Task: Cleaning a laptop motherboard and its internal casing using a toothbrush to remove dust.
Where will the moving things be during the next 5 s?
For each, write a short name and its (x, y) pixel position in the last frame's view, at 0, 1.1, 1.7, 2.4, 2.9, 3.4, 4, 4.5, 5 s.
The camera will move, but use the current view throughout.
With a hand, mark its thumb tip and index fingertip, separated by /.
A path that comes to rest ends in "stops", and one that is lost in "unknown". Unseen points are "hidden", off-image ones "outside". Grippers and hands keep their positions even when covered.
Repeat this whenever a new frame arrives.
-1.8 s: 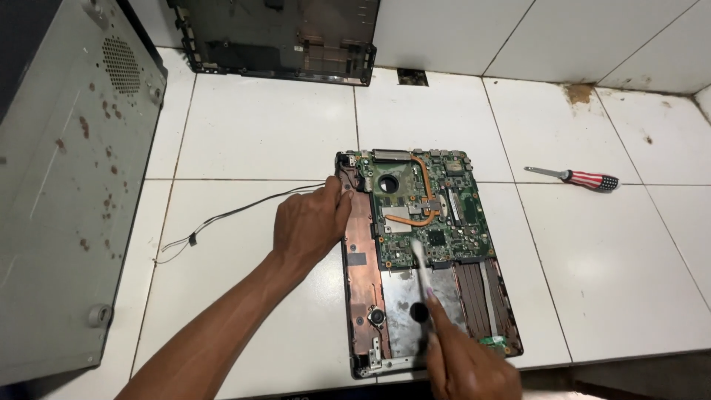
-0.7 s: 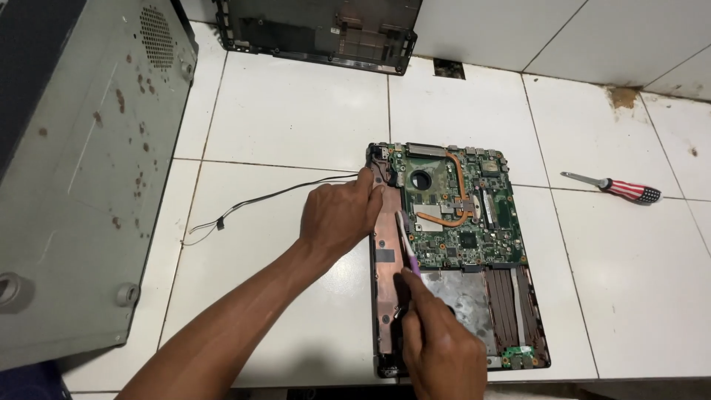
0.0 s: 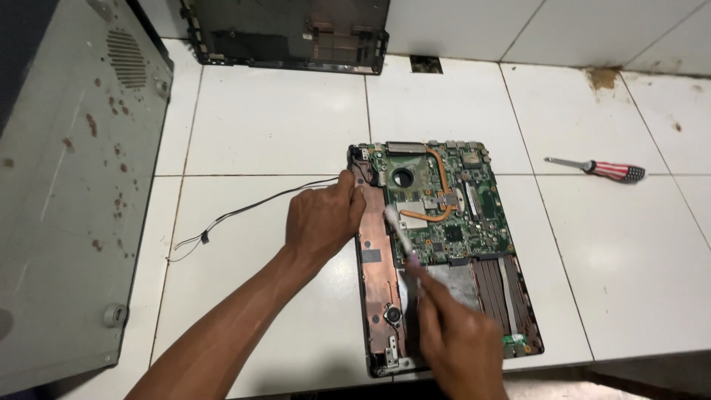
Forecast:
white and purple toothbrush: (411, 253) (492, 248) (465, 260) (535, 270) (525, 255) (550, 257) (499, 257) (481, 254) (458, 260)
right hand: (423, 299)/(414, 262) (517, 267)/(516, 260) (489, 278)/(485, 268) (550, 275)/(564, 277) (534, 263)/(548, 263) (562, 262)/(575, 271) (503, 265)/(511, 258) (489, 265)/(498, 255) (467, 268)/(478, 262)

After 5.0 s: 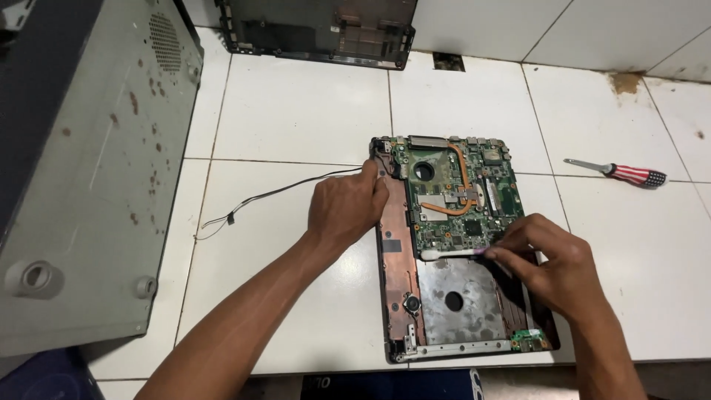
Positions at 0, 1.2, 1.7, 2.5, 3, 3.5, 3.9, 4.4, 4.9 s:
white and purple toothbrush: (478, 252) (516, 240) (517, 243) (516, 260) (503, 246) (544, 250) (538, 259) (550, 261) (569, 255)
right hand: (487, 260)/(498, 255) (528, 245)/(541, 245) (529, 251)/(548, 253) (530, 267)/(539, 267) (516, 258)/(528, 255) (559, 264)/(573, 259) (551, 268)/(564, 270) (566, 275)/(577, 270) (589, 267)/(599, 266)

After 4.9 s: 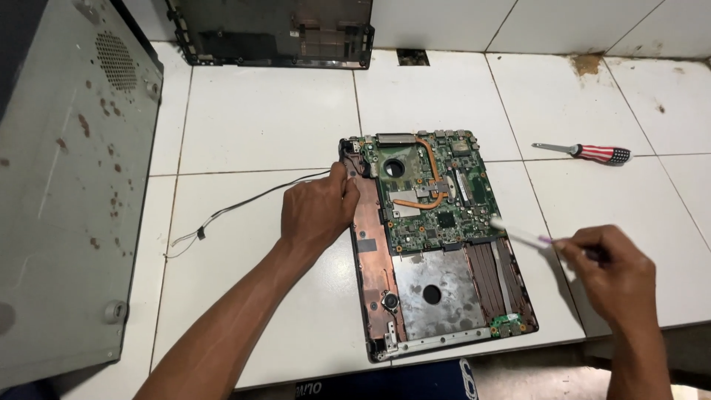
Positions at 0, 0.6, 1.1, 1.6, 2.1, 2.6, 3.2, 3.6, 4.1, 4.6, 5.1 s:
white and purple toothbrush: (542, 239) (505, 227) (501, 226) (505, 310) (428, 361) (525, 256) (480, 266) (495, 257) (441, 215) (513, 255) (494, 263)
open laptop chassis with motherboard: (434, 241) (434, 241) (435, 242) (434, 243) (439, 244) (443, 200) (475, 215) (464, 211) stops
left hand: (349, 183)/(337, 185) (347, 184)/(337, 187) (347, 183)/(337, 185) (349, 176)/(341, 184) (383, 151)/(373, 140) (347, 204)/(323, 179) (394, 207)/(369, 173) (383, 195)/(362, 166) stops
right hand: (561, 249)/(570, 247) (521, 239)/(527, 234) (513, 235)/(529, 233) (495, 303)/(515, 299) (428, 365)/(438, 348) (539, 281)/(546, 251) (494, 298)/(489, 266) (532, 286)/(509, 255) (478, 221)/(451, 209) (552, 265)/(525, 253) (528, 275)/(500, 261)

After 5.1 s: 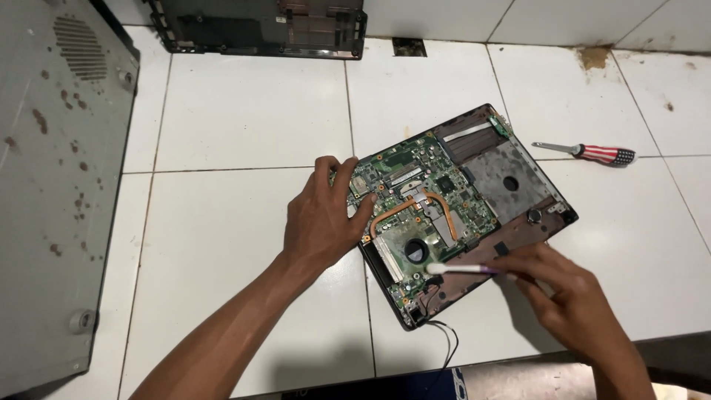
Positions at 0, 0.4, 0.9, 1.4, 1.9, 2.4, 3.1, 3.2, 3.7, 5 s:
white and purple toothbrush: (484, 269) (533, 248) (535, 248) (539, 232) (534, 247) (463, 259) (422, 283) (434, 252) (381, 233) (333, 231)
open laptop chassis with motherboard: (458, 211) (457, 211) (460, 211) (460, 210) (435, 218) (413, 243) (415, 242) (416, 241) (419, 241) (409, 242)
left hand: (371, 195)/(352, 162) (370, 196)/(351, 161) (370, 196)/(352, 161) (370, 196)/(354, 162) (350, 183)/(340, 145) (336, 178)/(332, 159) (334, 178)/(330, 159) (334, 178)/(329, 157) (332, 177)/(325, 159) (282, 174)/(310, 160)
right hand: (520, 281)/(491, 267) (561, 263)/(546, 248) (560, 256)/(549, 246) (568, 243)/(554, 229) (556, 262)/(550, 249) (494, 279)/(478, 258) (473, 298)/(446, 274) (469, 281)/(447, 256) (412, 250)/(387, 231) (352, 271)/(333, 239)

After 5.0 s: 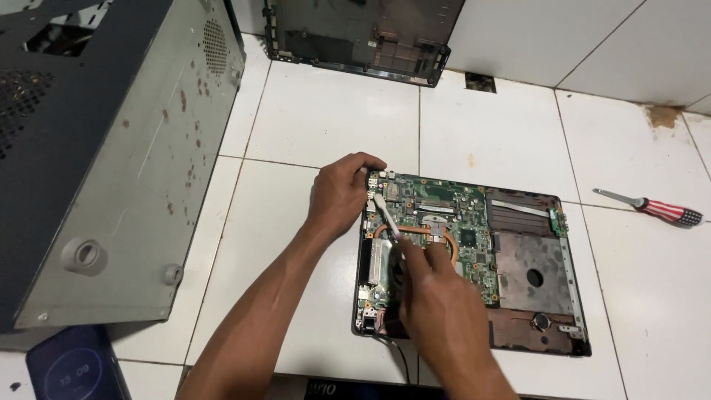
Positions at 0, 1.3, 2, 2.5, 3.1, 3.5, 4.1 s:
white and purple toothbrush: (399, 237) (535, 262) (529, 278) (462, 235) (475, 220) (424, 217) (427, 199)
left hand: (358, 179)/(385, 170) (367, 174)/(387, 170) (364, 179)/(387, 170) (365, 177)/(387, 171) (361, 179)/(388, 169) (366, 169)/(383, 153) (363, 149)/(371, 141)
right hand: (412, 277)/(397, 244) (559, 291)/(547, 261) (560, 302)/(545, 276) (497, 260)/(472, 239) (500, 241)/(483, 228) (452, 235)/(437, 226) (457, 218)/(436, 201)

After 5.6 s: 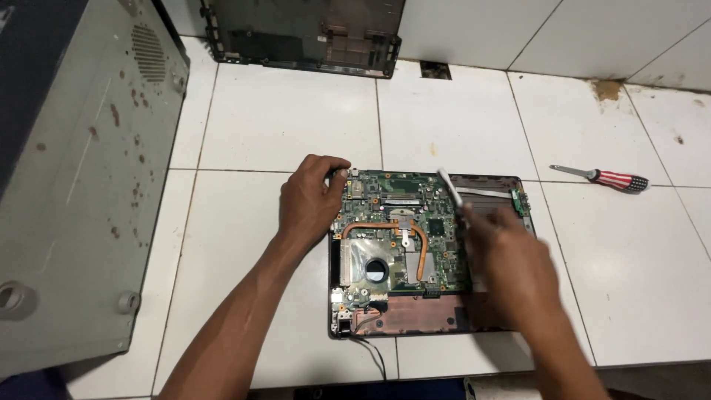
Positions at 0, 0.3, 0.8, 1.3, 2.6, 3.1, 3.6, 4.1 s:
white and purple toothbrush: (459, 204) (436, 188) (461, 194) (463, 195) (507, 307) (491, 305) (490, 307) (502, 311)
left hand: (341, 175)/(349, 167) (334, 175)/(349, 168) (331, 176)/(351, 169) (322, 180)/(349, 168) stops
right hand: (471, 241)/(461, 209) (462, 205)/(440, 185) (492, 206)/(469, 191) (492, 207)/(470, 190) (547, 339)/(531, 309) (533, 335)/(506, 307) (534, 337)/(506, 306) (540, 341)/(515, 311)

